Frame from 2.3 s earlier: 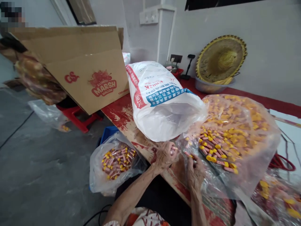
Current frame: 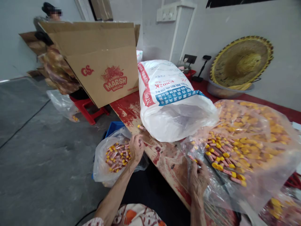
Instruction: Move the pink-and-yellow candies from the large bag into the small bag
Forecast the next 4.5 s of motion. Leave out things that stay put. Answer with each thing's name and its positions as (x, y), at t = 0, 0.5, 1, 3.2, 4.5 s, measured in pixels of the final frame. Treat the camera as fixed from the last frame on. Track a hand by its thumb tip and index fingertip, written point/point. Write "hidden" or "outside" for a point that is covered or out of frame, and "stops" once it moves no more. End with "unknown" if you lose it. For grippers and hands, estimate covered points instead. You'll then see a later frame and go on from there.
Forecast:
handful of pink-and-yellow candies: (140, 143) (135, 134) (159, 145) hidden hidden
left hand: (139, 140)/(142, 134) (138, 134)/(140, 131) (164, 135)/(162, 136) (122, 141)/(124, 141) (138, 145)/(138, 139)

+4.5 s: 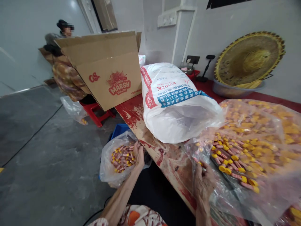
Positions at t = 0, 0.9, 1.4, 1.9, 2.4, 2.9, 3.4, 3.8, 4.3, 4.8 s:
pink candy with yellow cap: (199, 163) (198, 159) (197, 156) (202, 162) (204, 163) (196, 163) (199, 167) hidden hidden hidden
left hand: (141, 147)/(141, 142) (171, 123)/(169, 117) (176, 122)/(176, 122) (177, 138)/(178, 133) (191, 154)/(187, 146) (195, 160)/(190, 158) (201, 164)/(201, 165) (192, 164)/(193, 165) (192, 169)/(195, 169) (189, 167)/(193, 164)

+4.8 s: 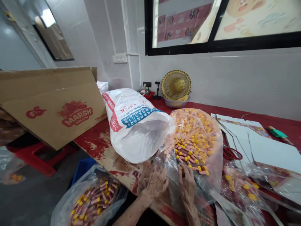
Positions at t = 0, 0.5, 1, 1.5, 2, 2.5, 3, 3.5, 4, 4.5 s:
pink candy with yellow cap: hidden hidden hidden hidden hidden (151, 168) (153, 169) (155, 171) (164, 179) hidden
left hand: (164, 179)/(167, 175) (161, 173)/(163, 175) (160, 174)/(164, 176) (160, 179)/(167, 176) (151, 157)/(153, 154) (150, 158)/(152, 159) (151, 140)/(152, 140) (159, 159)/(155, 158) (168, 165)/(165, 167) (167, 175)/(171, 175)
right hand: (179, 167)/(177, 163) (172, 170)/(168, 164) (173, 169)/(172, 166) (173, 170)/(172, 166) (172, 170)/(169, 168) (171, 169)/(168, 169) (174, 169)/(172, 168) (172, 167)/(169, 167) (173, 167)/(169, 167) (179, 171)/(175, 169)

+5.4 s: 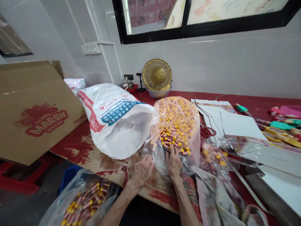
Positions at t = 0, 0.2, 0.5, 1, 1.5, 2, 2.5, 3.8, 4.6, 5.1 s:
left hand: (151, 163)/(153, 163) (151, 167)/(153, 165) (150, 166)/(151, 164) (149, 166)/(151, 165) (147, 164)/(150, 162) (147, 164)/(150, 164) (149, 162)/(150, 162) (149, 159)/(150, 161) (146, 162)/(149, 156) (148, 164)/(151, 159)
right hand: (169, 152)/(168, 145) (169, 150)/(166, 148) (168, 151)/(167, 144) (167, 148)/(167, 144) (168, 144)/(167, 142) (168, 150)/(165, 149) (158, 154)/(156, 154) (157, 154)/(155, 149) (155, 157)/(152, 155) (155, 157)/(152, 155)

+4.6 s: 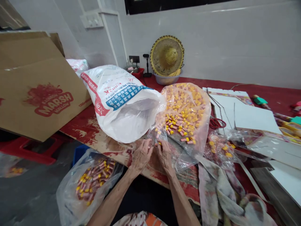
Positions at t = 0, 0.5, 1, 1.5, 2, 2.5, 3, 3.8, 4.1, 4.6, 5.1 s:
left hand: (150, 147)/(153, 142) (152, 149)/(154, 145) (151, 150)/(154, 145) (151, 149)/(154, 145) (150, 149)/(153, 146) (150, 148)/(153, 147) (150, 149)/(152, 146) (149, 148)/(151, 147) stops

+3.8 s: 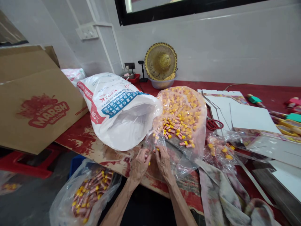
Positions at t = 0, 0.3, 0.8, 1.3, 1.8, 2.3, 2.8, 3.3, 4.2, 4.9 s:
left hand: (147, 154)/(149, 153) (146, 154)/(148, 153) (147, 155)/(148, 155) (147, 155)/(147, 155) (150, 156)/(150, 158) (151, 156)/(152, 157) (151, 155)/(152, 157) (152, 157)/(154, 157) (150, 149)/(150, 149) (150, 147)/(148, 150)

